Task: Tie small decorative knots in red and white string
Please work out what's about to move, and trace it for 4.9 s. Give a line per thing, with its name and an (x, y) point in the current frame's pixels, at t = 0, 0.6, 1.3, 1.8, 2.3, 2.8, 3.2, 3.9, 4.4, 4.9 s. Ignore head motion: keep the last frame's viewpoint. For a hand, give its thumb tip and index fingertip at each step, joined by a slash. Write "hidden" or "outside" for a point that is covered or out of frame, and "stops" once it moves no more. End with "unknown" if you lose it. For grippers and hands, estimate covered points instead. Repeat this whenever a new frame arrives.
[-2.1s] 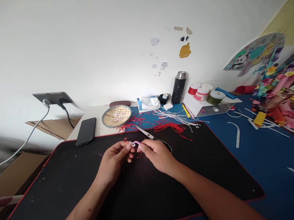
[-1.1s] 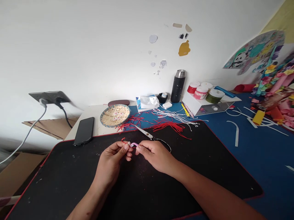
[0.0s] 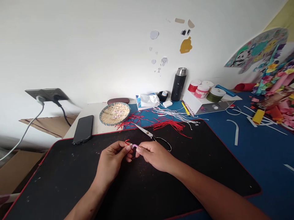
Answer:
red and white string knot: (131, 145) (131, 146) (131, 143) (134, 145) (136, 146) (137, 147) (138, 148) (138, 147) (139, 147) (140, 149)
pink curved tweezers: (137, 147) (137, 147) (137, 146) (145, 138) stops
left hand: (134, 146)/(132, 149) (134, 145)/(132, 149) (134, 143)/(132, 146) (135, 145)/(134, 147) (136, 147)/(135, 148) (139, 146)/(137, 149) (140, 147)/(138, 148) (139, 147)/(136, 147) (139, 147)/(137, 148) (141, 148)/(139, 149)
right hand: (136, 147)/(137, 158) (137, 148)/(136, 158) (136, 148)/(138, 157) (140, 139)/(142, 144) (139, 144)/(142, 148) stops

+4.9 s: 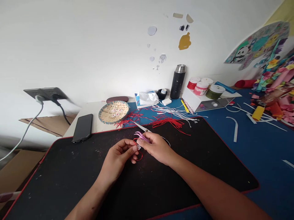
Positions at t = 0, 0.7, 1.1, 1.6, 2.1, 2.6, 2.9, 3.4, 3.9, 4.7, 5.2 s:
red and white string knot: (139, 147) (138, 148) (138, 149) (137, 143) (136, 143) (137, 145) (136, 146) (140, 152) (140, 154) (137, 149) (130, 139)
pink curved tweezers: (143, 137) (143, 138) (143, 137) (144, 133) (144, 134) (143, 138) (142, 138) (142, 141) (142, 141) (143, 137) (148, 130)
left hand: (139, 146)/(137, 147) (147, 156)/(144, 147) (146, 152)/(145, 152) (139, 145)/(137, 149) (136, 142)/(137, 150) (139, 143)/(138, 154) (137, 143)/(135, 154) (143, 151)/(139, 158) (143, 151)/(138, 161) (138, 144)/(135, 159) (129, 139)/(131, 145)
right hand: (137, 140)/(142, 145) (136, 141)/(141, 145) (136, 140)/(142, 145) (137, 136)/(142, 140) (137, 137)/(142, 142) (135, 140)/(140, 145) (135, 141)/(140, 145) (135, 144)/(140, 149) (135, 144)/(142, 148) (136, 140)/(142, 145) (142, 133)/(146, 137)

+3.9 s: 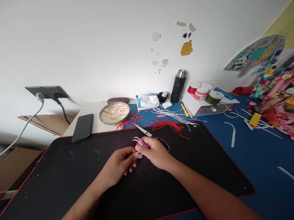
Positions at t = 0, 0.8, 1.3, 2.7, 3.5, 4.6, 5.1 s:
red and white string knot: (140, 156) (137, 151) (130, 141) (136, 146) (136, 146) (133, 143) (132, 143)
pink curved tweezers: (142, 143) (143, 139) (149, 133) (144, 140) (144, 141) (140, 138) (136, 142)
left hand: (143, 153)/(137, 163) (138, 146)/(135, 161) (129, 141)/(131, 146) (137, 146)/(137, 150) (138, 146)/(138, 152) (133, 142)/(133, 147) (133, 143)/(134, 147)
right hand: (136, 146)/(142, 151) (136, 142)/(143, 147) (143, 135)/(147, 140) (137, 142)/(139, 146) (137, 144)/(140, 148) (134, 140)/(131, 134) (134, 143)/(132, 142)

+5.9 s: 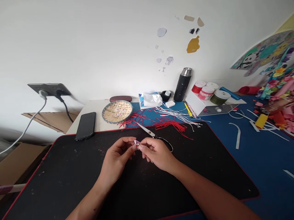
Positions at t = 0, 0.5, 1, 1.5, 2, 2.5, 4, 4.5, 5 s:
red and white string knot: (137, 145) (137, 145) (138, 146) (138, 147) (137, 147) (136, 148) (137, 145) (137, 149) (138, 152)
left hand: (138, 145)/(136, 140) (139, 146)/(135, 143) (139, 146)/(138, 143) (139, 147)/(140, 144) (136, 144)/(137, 141) (132, 145)/(137, 145) (139, 146)/(139, 146) (139, 147)/(136, 155) (142, 151)/(136, 159)
right hand: (139, 146)/(139, 151) (139, 146)/(139, 152) (139, 148)/(139, 153) (138, 148)/(139, 153) (139, 148)/(139, 152) (138, 149)/(138, 153) (139, 149)/(140, 153) (143, 143)/(141, 145) (141, 149)/(139, 150)

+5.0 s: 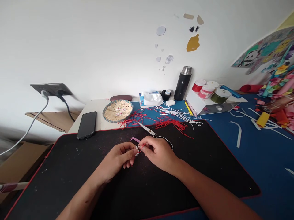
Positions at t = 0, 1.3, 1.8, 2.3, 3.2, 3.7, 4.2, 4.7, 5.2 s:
left hand: (142, 149)/(136, 157) (142, 153)/(137, 159) (142, 148)/(139, 151) (141, 149)/(140, 150) (142, 149)/(140, 154) (140, 148)/(139, 139) (140, 146)/(137, 144) (141, 146)/(136, 146) (141, 145)/(140, 141)
right hand: (141, 147)/(139, 148) (142, 153)/(142, 154) (141, 142)/(140, 145) (141, 141)/(140, 146) stops

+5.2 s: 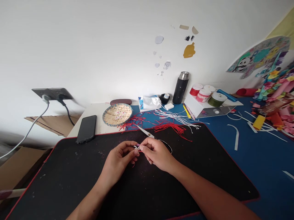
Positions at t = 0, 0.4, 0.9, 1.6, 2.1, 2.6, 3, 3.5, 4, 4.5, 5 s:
red and white string knot: (137, 149) (138, 150) (136, 148) (138, 150) (136, 147) (137, 147) (136, 149) (134, 149) (135, 153) (135, 149) (129, 144)
left hand: (141, 149)/(139, 145) (141, 150)/(138, 150) (139, 148)/(137, 147) (140, 149)/(138, 155) (137, 146)/(135, 153) (137, 146)/(136, 156) (134, 145)/(132, 154) (132, 145)/(132, 153) (136, 145)/(140, 147) (137, 148)/(137, 146) (132, 143)/(131, 141)
right hand: (139, 146)/(141, 150) (139, 146)/(141, 150) (139, 144)/(140, 150) (138, 147)/(140, 151) (137, 147)/(140, 152) (138, 146)/(142, 153) (137, 147)/(141, 153) (138, 148)/(141, 155) (136, 152)/(138, 159) (137, 152)/(139, 157) (141, 147)/(142, 152)

